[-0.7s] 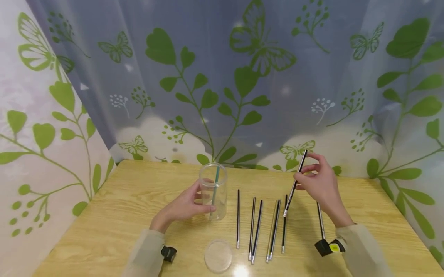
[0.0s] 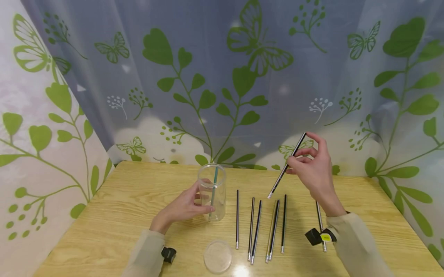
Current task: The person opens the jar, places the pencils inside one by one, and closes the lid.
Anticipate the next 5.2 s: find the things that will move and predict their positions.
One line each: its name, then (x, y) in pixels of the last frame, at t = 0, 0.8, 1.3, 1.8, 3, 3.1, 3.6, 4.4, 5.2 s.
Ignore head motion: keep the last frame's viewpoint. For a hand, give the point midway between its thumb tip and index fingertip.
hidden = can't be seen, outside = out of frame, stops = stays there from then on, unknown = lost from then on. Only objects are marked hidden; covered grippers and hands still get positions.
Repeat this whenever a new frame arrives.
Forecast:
black and silver striped pencil: (287, 165) (270, 151) (256, 144) (245, 148) (223, 176) (222, 178) (217, 192) stops
right hand: (294, 146) (281, 134) (269, 130) (257, 132) (224, 153) (224, 154) (219, 168) (218, 172) (233, 168)

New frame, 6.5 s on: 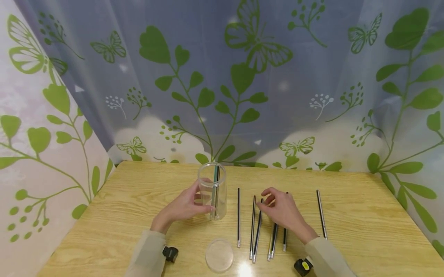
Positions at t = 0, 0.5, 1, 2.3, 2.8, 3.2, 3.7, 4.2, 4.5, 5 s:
dark blue striped pencil: (258, 231) (258, 231) (264, 231) (269, 189) (264, 166) (263, 152) (253, 144) (248, 149) (242, 154) (232, 171)
left hand: (215, 192) (215, 192) (214, 192) (214, 192) (214, 192) (214, 192) (217, 186) (224, 187) stops
right hand: (257, 197) (256, 204) (258, 200) (271, 161) (273, 142) (277, 130) (270, 125) (260, 129) (251, 135) (234, 148)

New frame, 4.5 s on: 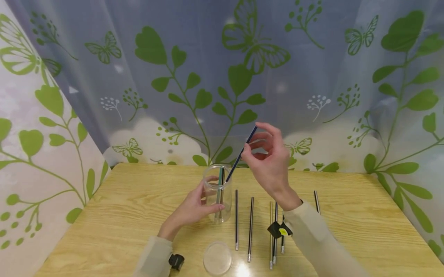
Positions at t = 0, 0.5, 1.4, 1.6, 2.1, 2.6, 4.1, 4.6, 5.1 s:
dark blue striped pencil: (240, 155) (229, 173) (225, 193) stops
black pencil with silver end: (283, 223) (283, 223) (283, 223) (283, 223) (283, 223) (283, 223) (283, 223) (285, 225) (286, 212)
right hand: (249, 137) (231, 150) (227, 167) (228, 167) (231, 168) (248, 176) (281, 203) (279, 202) (283, 189)

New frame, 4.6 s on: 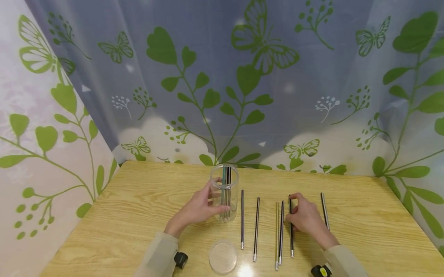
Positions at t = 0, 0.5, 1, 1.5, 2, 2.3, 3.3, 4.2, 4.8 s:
black pencil with silver end: (291, 225) (293, 213) (291, 193) (285, 167) (277, 152) (273, 146) (248, 146) (234, 167) (231, 189)
right hand: (285, 203) (289, 190) (289, 172) (289, 150) (282, 137) (280, 132) (256, 130) (235, 148) (229, 165)

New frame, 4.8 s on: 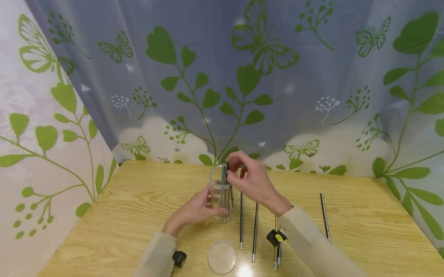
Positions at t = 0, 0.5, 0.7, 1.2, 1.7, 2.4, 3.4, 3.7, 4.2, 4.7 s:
right hand: (228, 165) (228, 172) (228, 173) (232, 167) (239, 169) (258, 179) (279, 198) (278, 200) (277, 201) (281, 193)

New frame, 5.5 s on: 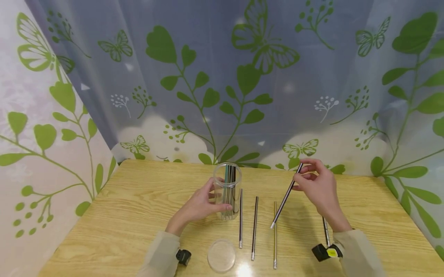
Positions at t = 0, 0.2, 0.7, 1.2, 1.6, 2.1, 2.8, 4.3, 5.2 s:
dark pencil with silver stripes: (287, 195) (286, 185) (280, 166) (274, 156) (260, 154) (246, 164) (231, 182) (231, 192) (231, 192)
right hand: (294, 167) (294, 160) (293, 142) (291, 135) (279, 134) (259, 144) (240, 161) (244, 171) (269, 190)

